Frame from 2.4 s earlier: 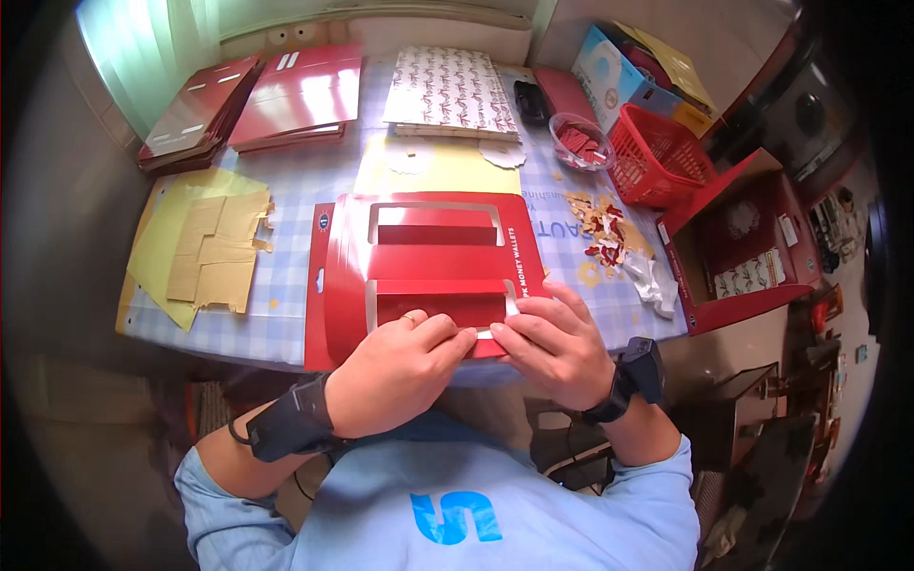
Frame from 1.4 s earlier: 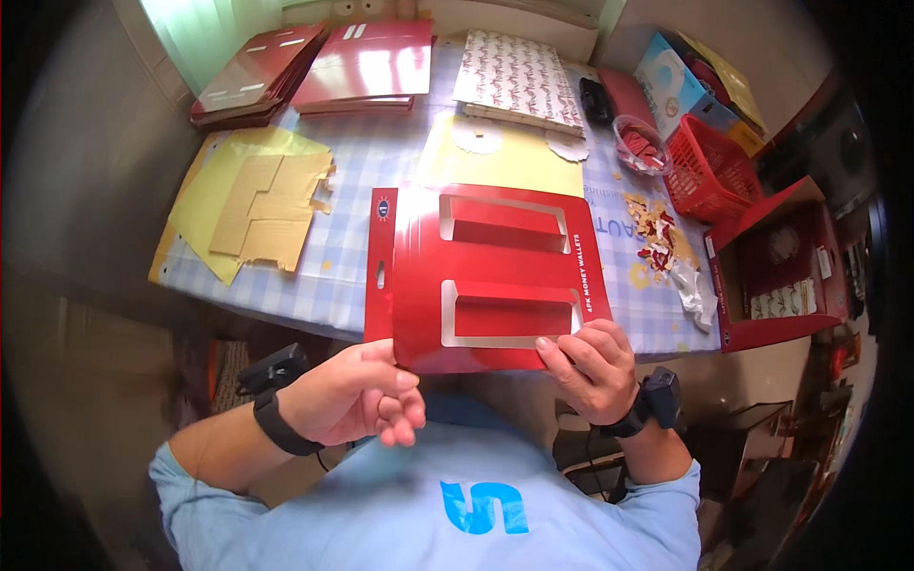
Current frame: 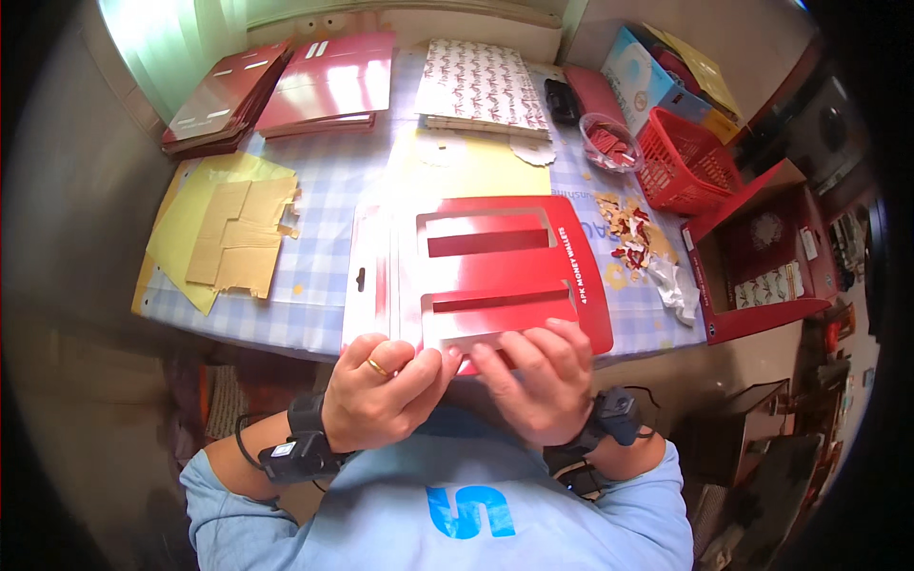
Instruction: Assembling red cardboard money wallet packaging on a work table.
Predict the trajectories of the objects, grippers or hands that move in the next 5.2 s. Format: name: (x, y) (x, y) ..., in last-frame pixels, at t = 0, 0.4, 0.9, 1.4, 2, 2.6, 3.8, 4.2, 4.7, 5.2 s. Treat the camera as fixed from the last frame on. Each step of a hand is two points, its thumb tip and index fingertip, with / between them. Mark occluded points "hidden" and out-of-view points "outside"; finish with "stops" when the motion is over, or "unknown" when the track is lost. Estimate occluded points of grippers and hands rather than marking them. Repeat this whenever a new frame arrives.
red cardboard money wallet package: (478, 280) (460, 271) (462, 272) (443, 254) (499, 322) (488, 359) (488, 360) (483, 363) (481, 350) (482, 358)
left hand: (432, 375)/(447, 357) (398, 358)/(412, 344) (384, 358)/(395, 348) (438, 333)/(479, 307) (384, 293)/(394, 248) (391, 315)/(385, 270) (394, 332)/(386, 293) (388, 324)/(388, 291) (410, 229)/(400, 216) (490, 247)/(490, 244)
right hand: (499, 373)/(488, 344) (548, 360)/(540, 337) (582, 356)/(571, 337) (570, 332)/(574, 300) (603, 265)/(633, 213) (587, 318)/(602, 276) (591, 304)/(589, 278) (589, 311)/(586, 282) (563, 254)/(553, 237) (546, 249)/(543, 231)

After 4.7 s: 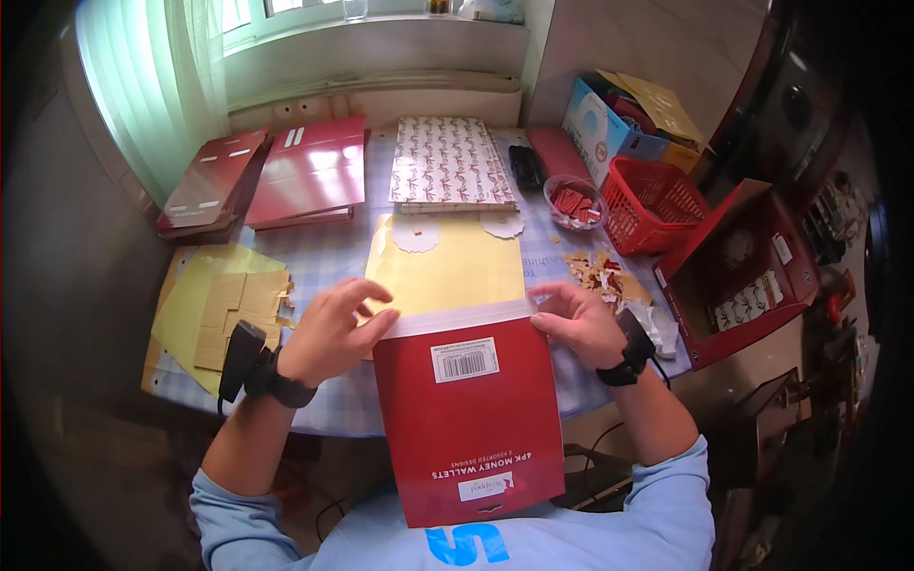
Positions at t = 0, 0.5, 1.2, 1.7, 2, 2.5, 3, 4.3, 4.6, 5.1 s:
red cardboard money wallet package: (470, 415) (472, 423) (471, 430) (468, 432) (470, 434) (471, 433) (469, 441) (464, 454) (460, 451) (474, 445)
left hand: (392, 316)/(382, 303) (467, 322)/(467, 318) (410, 348)/(424, 338) (397, 365)/(415, 348) (394, 373)/(416, 351) (389, 389)/(410, 361) (437, 378)/(443, 367) (470, 377)/(442, 379) (443, 361)/(424, 361) (437, 373)/(432, 376)
right hand: (537, 318)/(526, 302) (520, 316)/(516, 299) (501, 346)/(503, 344) (487, 356)/(487, 351) (500, 365)/(485, 344) (521, 369)/(493, 343) (513, 348)/(519, 350) (532, 383)/(521, 373) (539, 382)/(522, 366) (519, 381)/(510, 365)

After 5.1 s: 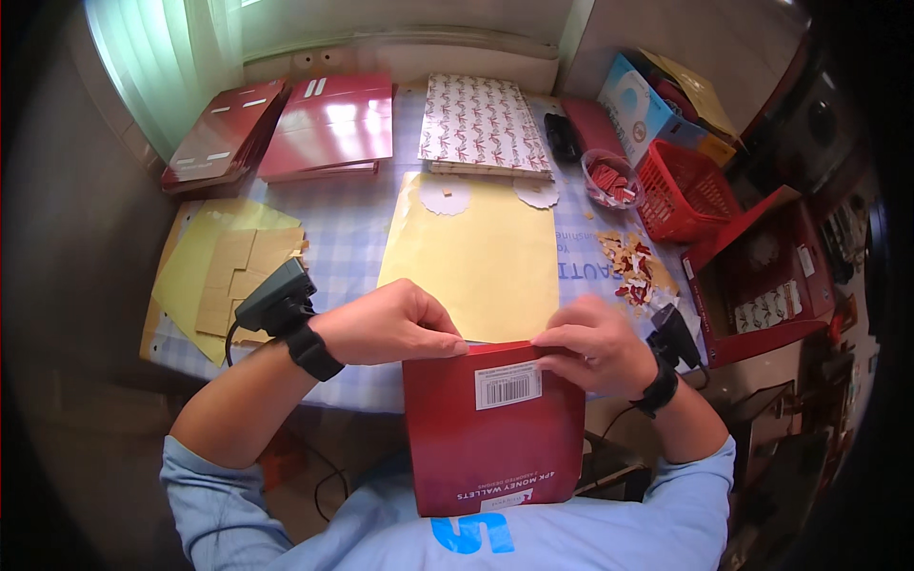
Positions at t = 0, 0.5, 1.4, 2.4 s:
left hand: (464, 348)/(456, 350) (429, 350)/(423, 363) (440, 392)/(455, 358) (419, 390)/(436, 378)
right hand: (546, 362)/(540, 344) (484, 366)/(485, 353) (477, 373)/(479, 355) (567, 402)/(565, 383)

